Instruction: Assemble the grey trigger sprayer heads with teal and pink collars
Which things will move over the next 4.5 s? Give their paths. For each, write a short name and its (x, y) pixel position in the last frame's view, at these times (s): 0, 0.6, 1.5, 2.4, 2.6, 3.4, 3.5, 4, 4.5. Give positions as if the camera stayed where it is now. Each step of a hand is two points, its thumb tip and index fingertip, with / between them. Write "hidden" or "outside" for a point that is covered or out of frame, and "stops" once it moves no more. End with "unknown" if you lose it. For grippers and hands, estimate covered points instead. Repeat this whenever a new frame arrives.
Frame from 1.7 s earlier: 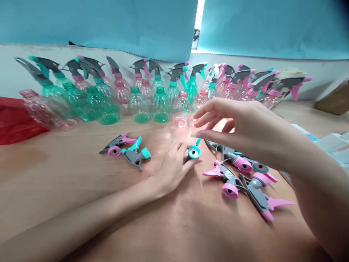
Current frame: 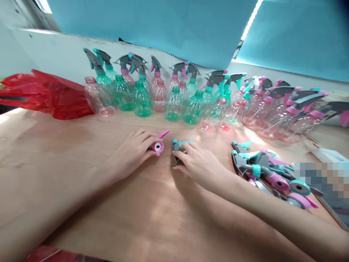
grey sprayer head with pink collar: (155, 146) (206, 164) (217, 170) (207, 167) (208, 168) (211, 171) (211, 174) (221, 183) (219, 180)
small white washer: (158, 147) (208, 163) (217, 173) hidden hidden (228, 162) (225, 159) (211, 162) (211, 166)
left hand: (160, 152)/(164, 145) (215, 172)/(212, 155) (227, 186)/(222, 170) (215, 172)/(211, 176) (212, 173)/(214, 174) (221, 183)/(222, 165) (222, 187)/(222, 168) (232, 206)/(235, 181) (229, 201)/(234, 175)
right hand: (177, 167)/(175, 157) (237, 150)/(233, 143) (226, 174)/(235, 172) (231, 171)/(226, 174) (225, 169)/(220, 173) (244, 163)/(241, 172) (244, 161)/(248, 170) (229, 156)/(223, 153) (213, 166)/(212, 165)

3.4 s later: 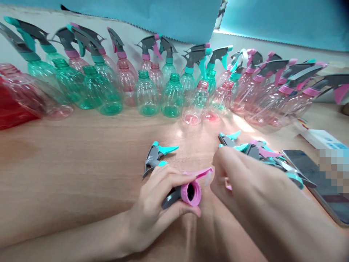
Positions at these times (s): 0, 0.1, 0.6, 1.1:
grey sprayer head with pink collar: (184, 194) (185, 198) (195, 218) (192, 212)
small white washer: (207, 178) (203, 174) (191, 169) (192, 173)
left hand: (199, 208)/(199, 182) (201, 213)/(200, 185) (212, 249)/(215, 209) (208, 238)/(213, 202)
right hand: (227, 180)/(223, 197) (228, 174)/(232, 192) (212, 159)/(206, 156) (194, 172)/(194, 171)

